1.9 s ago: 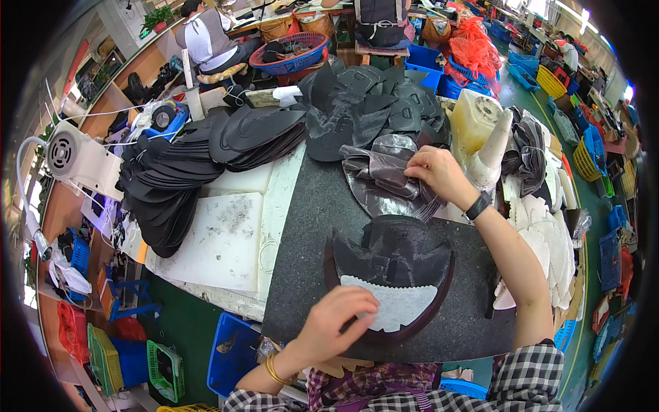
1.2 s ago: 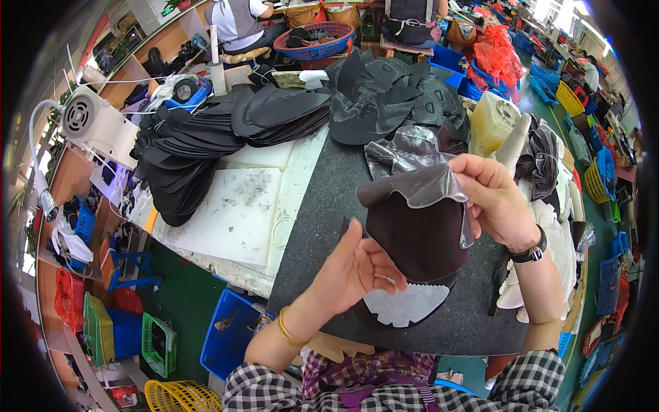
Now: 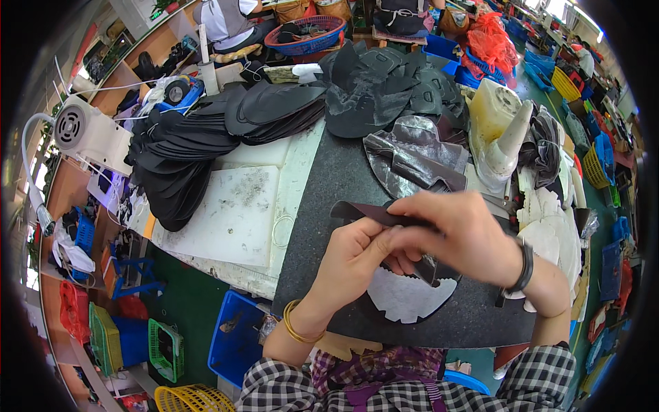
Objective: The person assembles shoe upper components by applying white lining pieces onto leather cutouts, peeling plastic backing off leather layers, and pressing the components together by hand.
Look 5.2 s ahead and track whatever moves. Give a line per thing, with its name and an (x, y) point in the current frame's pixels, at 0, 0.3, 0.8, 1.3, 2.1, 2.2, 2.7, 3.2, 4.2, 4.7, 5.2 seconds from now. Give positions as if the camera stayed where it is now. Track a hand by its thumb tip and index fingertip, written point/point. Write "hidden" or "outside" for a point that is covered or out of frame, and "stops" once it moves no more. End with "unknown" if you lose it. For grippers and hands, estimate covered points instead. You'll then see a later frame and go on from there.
maroon fabric lining: (391, 220) (424, 241) (404, 303) (409, 322) (406, 313) (410, 293) (402, 271) (404, 272) (399, 271) (419, 266) (447, 270)
black leather shoe upper: (360, 103) (360, 103) (360, 103) (360, 103) (360, 103) (360, 103) (360, 103) (360, 103) (360, 103) (360, 103) (392, 169)
clear plastic backing film: (427, 268) (402, 218) (339, 354) hidden hidden hidden hidden hidden hidden hidden hidden
left hand: (396, 227)/(409, 231) (405, 226)/(418, 233) (334, 348)/(339, 350) (358, 274)/(428, 273) (366, 297)/(374, 290) (362, 262)/(364, 262) (380, 215)/(363, 225) (378, 221)/(359, 229) (427, 343)/(438, 301) (388, 250)/(394, 231) (379, 236)/(395, 213)
right hand: (404, 232)/(402, 214) (398, 205)/(404, 208) (405, 252)/(409, 243) (478, 326)/(436, 297) (456, 297)/(441, 283) (446, 280)/(438, 278) (444, 262)/(445, 267) (442, 261)/(444, 265) (449, 256)/(458, 246) (445, 246)/(439, 223) (456, 232)/(455, 207)

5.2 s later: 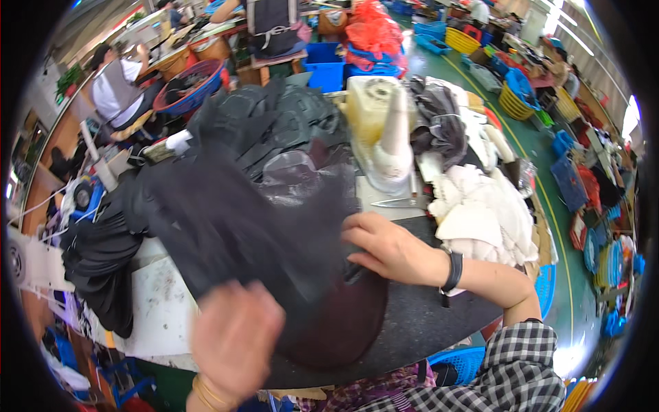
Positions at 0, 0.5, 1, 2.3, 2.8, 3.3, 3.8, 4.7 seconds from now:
maroon fabric lining: (297, 180) (297, 180) (297, 180) (297, 180) (297, 180) (287, 206) (330, 309) (285, 315)
black leather shoe upper: (252, 237) (311, 297) (321, 294) stops
white serrated toe lining: hidden (439, 275) (385, 387) (309, 380) (315, 352) (326, 370) stops
clear plastic backing film: hidden hidden hidden hidden hidden (284, 209) (323, 317) (272, 311)
left hand: (260, 317)/(261, 293) (371, 353)/(369, 331) (351, 380)/(355, 380) (290, 358)/(295, 347) (305, 343)/(294, 337) (289, 333)/(288, 327) (252, 296)/(301, 284) (274, 328)/(312, 336)
right hand: (359, 260)/(347, 238) (452, 269)/(455, 253) (375, 354)/(379, 339) (381, 342)/(391, 335) (371, 330)/(382, 317) (302, 195)/(306, 186) (336, 282)/(352, 292) (282, 314)/(287, 301)

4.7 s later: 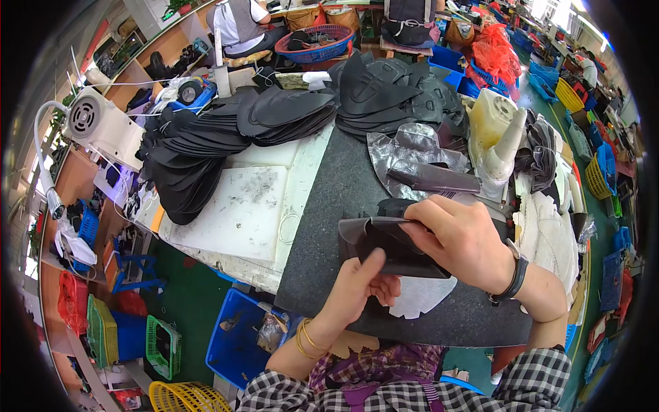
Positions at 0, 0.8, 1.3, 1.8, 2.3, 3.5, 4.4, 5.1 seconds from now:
maroon fabric lining: (389, 245) (374, 267) (374, 243) (373, 217) (413, 266) (417, 257) (424, 213) (416, 293)
clear plastic backing film: (389, 232) (381, 238) (375, 242) (385, 210) (284, 350) hidden hidden hidden
left hand: (376, 251)/(398, 275) (352, 270)/(373, 259) (380, 247)/(387, 259) (413, 251)/(421, 245) (298, 338)/(301, 337) (354, 250)/(359, 248) (347, 236)/(387, 239) (389, 296)/(426, 267)
right hand: (408, 230)/(418, 220) (405, 292)/(393, 270) (397, 268)/(389, 242) (396, 190)/(403, 193) (395, 236)/(407, 228) (438, 214)/(438, 222) (429, 208)/(427, 215) (451, 307)/(445, 298)

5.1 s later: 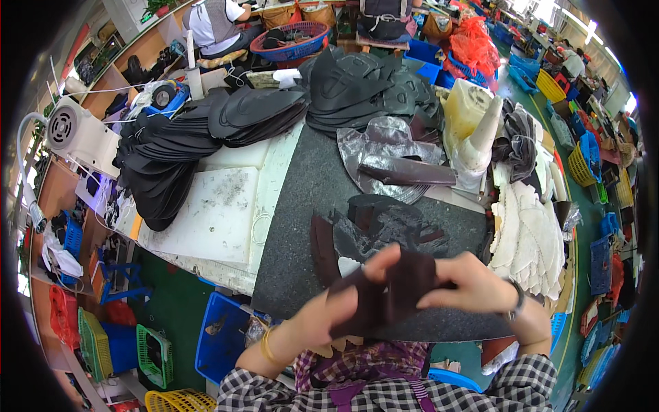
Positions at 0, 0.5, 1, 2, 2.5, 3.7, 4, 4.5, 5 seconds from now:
maroon fabric lining: (386, 294) (376, 275) (369, 264) (374, 264) (395, 244) (382, 254) (382, 254) hidden hidden
black leather shoe upper with stitching: (343, 82) (343, 82) (343, 82) (343, 82) (343, 82) (324, 61) (365, 251) (393, 241) (390, 233)
glue-smeared black leather shoe upper: hidden hidden hidden hidden hidden (384, 144) (381, 128) stops
white serrated toe lining: hidden hidden hidden hidden hidden hidden hidden (530, 218) (422, 267)
left hand: (358, 298)/(400, 265) (340, 243)/(333, 250) (344, 229)/(328, 237) (412, 338)/(410, 296) (350, 205)/(346, 201) (294, 64)/(305, 68) (318, 254)/(311, 262) (400, 311)/(402, 287) (418, 276)/(422, 284)
right hand: (430, 305)/(424, 295) (422, 274)/(420, 274) (417, 261)/(421, 264) (429, 250)/(433, 249) (417, 235)/(413, 207) (356, 102)/(362, 90) (393, 158)/(392, 141) (537, 226)/(537, 218) (446, 284)/(435, 261)

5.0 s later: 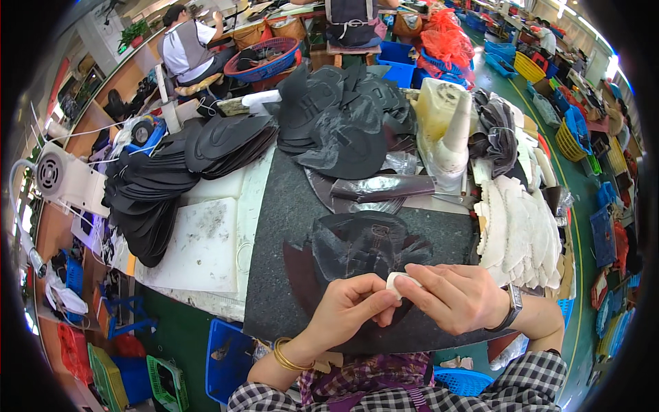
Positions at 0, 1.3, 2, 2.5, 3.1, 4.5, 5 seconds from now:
maroon fabric lining: (383, 187) (383, 187) (383, 187) (383, 187) (383, 187) (279, 262) (262, 270)
white serrated toe lining: (396, 284) (352, 327) (364, 303) (362, 310) (356, 301) (342, 304) (342, 304)
left hand: (393, 293)/(400, 300) (288, 321)/(322, 317) (334, 293)/(321, 286) (328, 285)/(329, 278) (288, 274)/(285, 275) (254, 260)/(272, 256) (269, 278)/(282, 278)
right hand: (424, 298)/(407, 278) (409, 325)/(420, 320) (402, 300)/(412, 285) (343, 292)/(350, 288) (345, 283)/(348, 282) (345, 256)/(340, 241) (404, 335)/(395, 316)

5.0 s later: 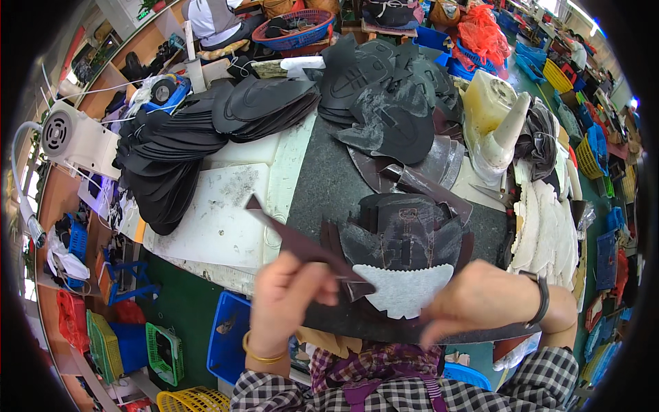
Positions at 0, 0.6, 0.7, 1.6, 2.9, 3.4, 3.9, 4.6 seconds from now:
maroon fabric lining: (307, 249) (350, 204) (360, 220) (422, 309) (400, 277) (382, 271) (383, 269) (386, 260)
clear plastic backing film: hidden (400, 230) (384, 262) hidden hidden hidden hidden hidden
left hand: (318, 260)/(331, 261) (408, 252)/(414, 246) (376, 273)/(390, 272) (390, 280)/(435, 276) (350, 230)/(342, 244) (430, 328)/(425, 294) (437, 328)/(419, 287) (399, 313)/(403, 301)
right hand: (445, 330)/(439, 309) (381, 197)/(389, 201) (379, 202)/(388, 202) (502, 212)/(433, 234) (436, 257)/(436, 255) (429, 257)/(430, 248) (445, 246)/(451, 249) (448, 245)/(451, 247)

